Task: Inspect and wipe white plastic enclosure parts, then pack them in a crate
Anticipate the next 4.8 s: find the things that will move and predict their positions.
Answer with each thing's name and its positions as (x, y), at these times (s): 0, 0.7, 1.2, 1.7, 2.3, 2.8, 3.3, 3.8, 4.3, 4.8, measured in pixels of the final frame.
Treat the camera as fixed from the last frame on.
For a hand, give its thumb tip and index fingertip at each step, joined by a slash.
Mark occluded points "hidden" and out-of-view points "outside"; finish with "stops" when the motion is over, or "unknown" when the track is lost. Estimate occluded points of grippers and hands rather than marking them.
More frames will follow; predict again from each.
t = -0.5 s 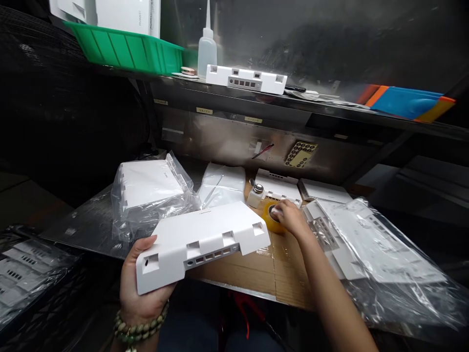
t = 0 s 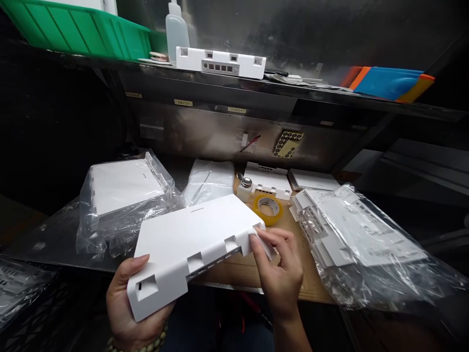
white plastic enclosure cover: (194, 246) (213, 241) (212, 241) (208, 239) (193, 243) (192, 238) (194, 233) (193, 236) (208, 239) (217, 240)
small white wiping pad: (262, 242) (282, 249) (253, 260) (191, 283) (251, 180) (254, 178) (169, 270) (167, 272) (201, 286) (293, 251)
right hand: (257, 242)/(258, 233) (279, 253)/(286, 246) (252, 265)/(257, 257) (205, 284)/(198, 279) (250, 180)/(249, 181) (243, 180)/(243, 177) (181, 275)/(174, 271) (180, 283)/(169, 280) (209, 285)/(210, 284) (294, 242)/(290, 243)

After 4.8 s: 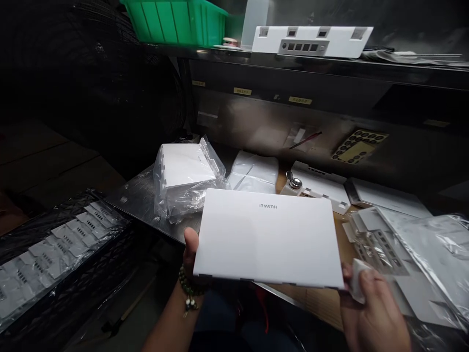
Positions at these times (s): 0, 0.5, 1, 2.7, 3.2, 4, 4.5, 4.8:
white plastic enclosure cover: (268, 238) (261, 244) (262, 245) (288, 259) (263, 225) (262, 227) (241, 229) (239, 232)
small white wiping pad: (359, 279) (356, 282) (350, 284) hidden (343, 283) (233, 274) (345, 274) (326, 269)
left hand: (187, 227)/(229, 220) (186, 228)/(221, 227) (194, 230)/(225, 236) (221, 209)/(241, 208) (237, 215)/(253, 206) (242, 227)/(259, 204) (204, 229)/(223, 198) (203, 233)/(215, 198)
right hand: (363, 268)/(354, 267) (340, 267)/(321, 262) (331, 274)/(318, 270) (374, 333)/(355, 306) (329, 289)/(325, 271) (246, 280)/(239, 273) (340, 269)/(341, 263) (324, 270)/(323, 260)

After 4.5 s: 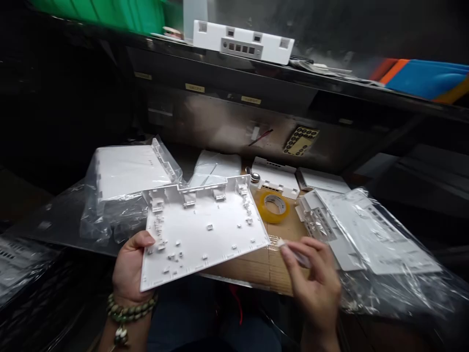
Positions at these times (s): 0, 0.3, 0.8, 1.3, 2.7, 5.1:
white plastic enclosure cover: (202, 233) (201, 235) (205, 253) (222, 260) (226, 248) (67, 339)
small white wiping pad: (292, 252) (277, 252) (293, 222) (288, 217) hidden (273, 206)
left hand: (155, 242)/(180, 203) (155, 247)/(171, 205) (149, 267)/(171, 217) (174, 279)/(191, 224) (176, 261)/(197, 206) outside/(60, 345)
right hand: (288, 250)/(288, 244) (276, 253)/(274, 245) (293, 225)/(291, 219) (288, 221)/(289, 215) (281, 204)/(281, 200) unknown

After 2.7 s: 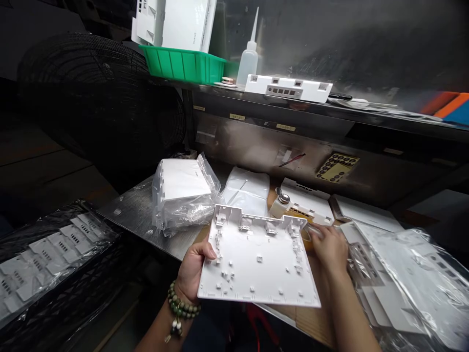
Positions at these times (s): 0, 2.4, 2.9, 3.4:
white plastic enclosure cover: (258, 259) (114, 308) (203, 308) (323, 310)
left hand: (217, 259)/(233, 216) (111, 329)/(108, 311) unknown

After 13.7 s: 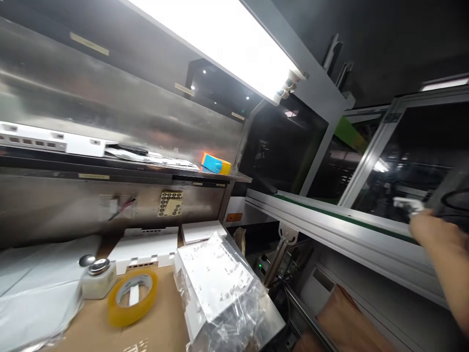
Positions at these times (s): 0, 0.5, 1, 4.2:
white plastic enclosure cover: (409, 206) (262, 234) outside outside
right hand: (416, 207)/(434, 209) (298, 247)/(294, 236) outside outside

